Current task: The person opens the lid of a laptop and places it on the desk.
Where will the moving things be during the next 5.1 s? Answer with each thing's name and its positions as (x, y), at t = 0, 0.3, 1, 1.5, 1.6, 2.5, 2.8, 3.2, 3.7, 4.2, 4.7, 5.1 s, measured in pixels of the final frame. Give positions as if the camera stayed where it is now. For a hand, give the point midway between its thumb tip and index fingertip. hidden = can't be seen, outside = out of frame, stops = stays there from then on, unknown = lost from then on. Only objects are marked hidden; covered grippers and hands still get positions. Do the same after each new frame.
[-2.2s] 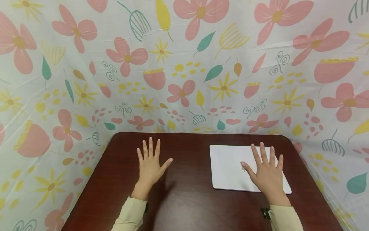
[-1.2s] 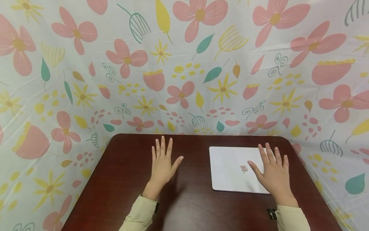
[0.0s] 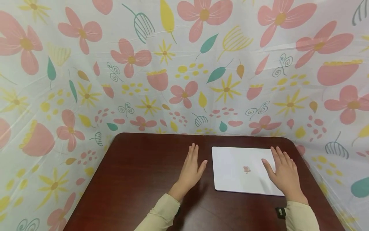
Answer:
silver laptop: (249, 171) (249, 171) (249, 171) (248, 171) (248, 171) (245, 170) (242, 170) (237, 169) (229, 168) (217, 169) (208, 169) (202, 170)
left hand: (207, 153) (211, 155) (217, 164) (221, 169) (221, 169) (220, 171) (217, 171) (213, 171) (204, 170) (193, 171) (185, 174) (180, 176)
right hand: (274, 154) (276, 157) (280, 164) (285, 167) (286, 168) (286, 168) (283, 168) (278, 168) (268, 168) (255, 169) (244, 170) (238, 171)

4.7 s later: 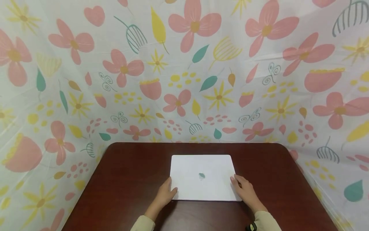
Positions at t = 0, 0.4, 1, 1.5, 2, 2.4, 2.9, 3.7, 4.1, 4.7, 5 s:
silver laptop: (203, 177) (197, 178) (193, 179) stops
left hand: (179, 183) (174, 185) (171, 192) (167, 192) (167, 191) (168, 191) (167, 191) (165, 189) (165, 190) (168, 193) (169, 193)
right hand: (240, 176) (233, 177) (228, 183) (224, 192) (228, 195) (230, 196) (231, 194) (233, 189) (234, 185) (233, 176) (233, 169)

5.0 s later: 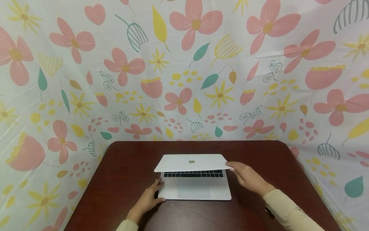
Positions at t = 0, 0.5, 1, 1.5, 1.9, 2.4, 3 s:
silver laptop: (193, 175) (193, 174) (193, 170) (193, 166) (193, 163) stops
right hand: (234, 167) (233, 153) (233, 144) (231, 134) (228, 125) stops

